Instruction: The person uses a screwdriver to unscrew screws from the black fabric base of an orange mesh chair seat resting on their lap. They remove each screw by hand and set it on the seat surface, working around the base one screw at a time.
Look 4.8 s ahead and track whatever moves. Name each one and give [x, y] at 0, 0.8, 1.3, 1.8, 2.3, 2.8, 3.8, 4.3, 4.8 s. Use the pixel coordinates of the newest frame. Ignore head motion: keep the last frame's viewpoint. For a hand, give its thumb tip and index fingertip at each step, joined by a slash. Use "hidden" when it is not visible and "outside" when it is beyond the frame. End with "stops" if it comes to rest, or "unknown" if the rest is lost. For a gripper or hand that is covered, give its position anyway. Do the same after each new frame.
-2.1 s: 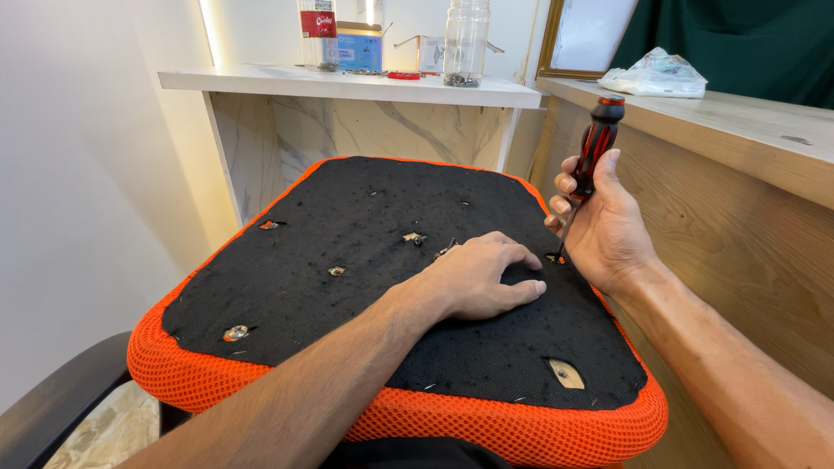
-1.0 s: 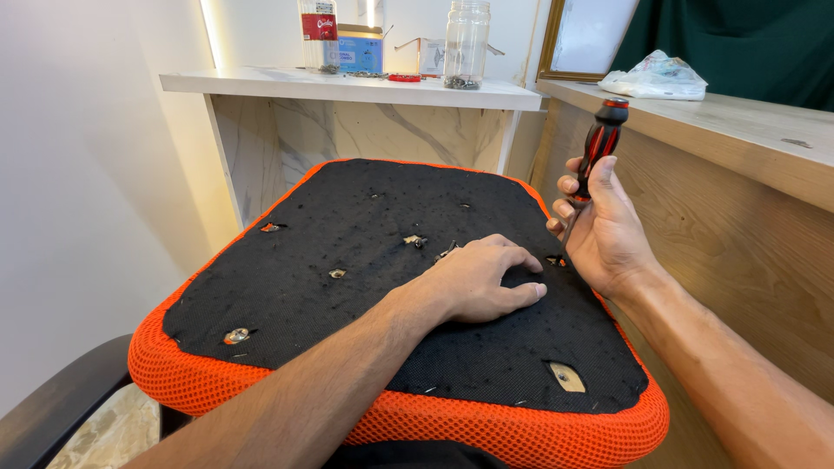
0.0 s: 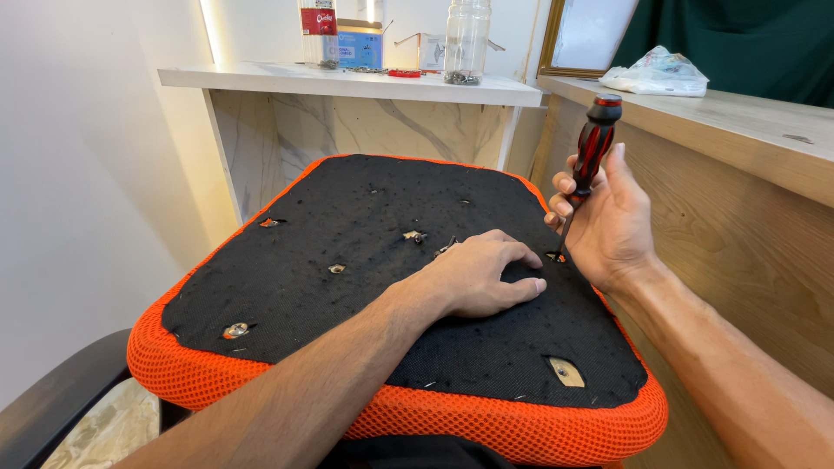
red and black screwdriver: [589, 160] [598, 161] [587, 160] [590, 160] [590, 160] [595, 159] [602, 163] [633, 173] [634, 173]
right hand: [622, 144]/[574, 166] [637, 147]/[590, 166] [615, 149]/[575, 165] [621, 144]/[573, 163] [623, 147]/[581, 163] [622, 148]/[585, 163] [645, 148]/[595, 168] [675, 166]/[622, 165] [674, 164]/[625, 164]

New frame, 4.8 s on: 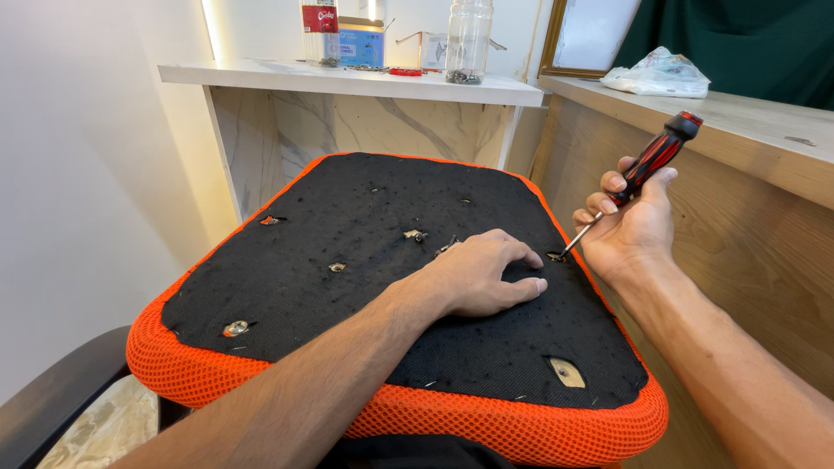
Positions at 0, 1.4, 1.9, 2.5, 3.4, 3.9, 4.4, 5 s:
red and black screwdriver: [636, 175] [561, 237] [561, 238] [568, 243] [567, 233] [544, 212] [472, 229] [452, 261]
left hand: [539, 291]/[533, 267] [540, 292]/[535, 266] [540, 292]/[534, 267] [540, 292]/[535, 266] [540, 291]/[535, 266] [536, 255]/[538, 251] [416, 263]/[424, 254] [238, 326]/[263, 279]
right hand: [676, 166]/[627, 166] [560, 262]/[578, 264] [556, 257]/[586, 261] [549, 259]/[601, 278] [550, 250]/[582, 265] [519, 223]/[533, 216] [443, 240]/[464, 234] [433, 273]/[437, 252]

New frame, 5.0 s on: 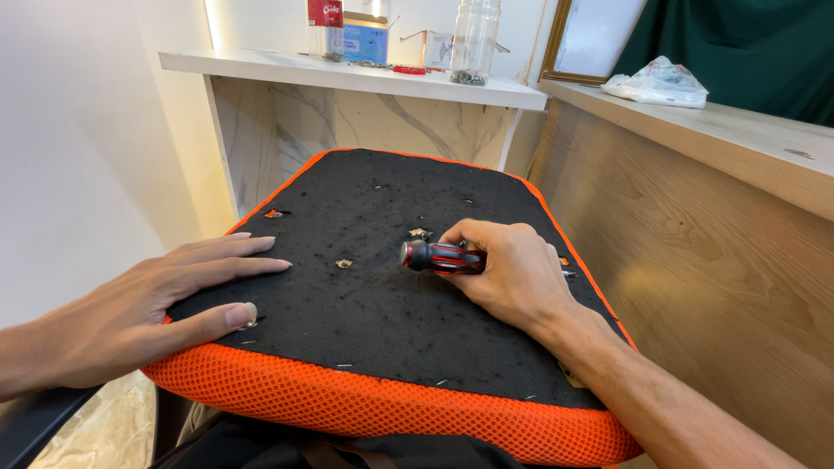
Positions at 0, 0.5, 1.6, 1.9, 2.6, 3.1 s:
red and black screwdriver: [461, 259] [595, 237] [535, 171] [330, 175] [295, 173] [315, 165]
orange mesh chair seat with black fabric base: [401, 266] [409, 267] [427, 252] [425, 257] [429, 259] [433, 259]
left hand: [245, 315]/[269, 269] [245, 286]/[254, 245] [280, 267]/[306, 236] [285, 271]/[309, 245] [284, 287]/[295, 276] [282, 294]/[304, 296]
right hand: [442, 270]/[446, 250] [573, 251]/[603, 261] [498, 148]/[499, 187] [323, 117]/[323, 166] [294, 167]/[292, 142] [324, 163]/[304, 142]

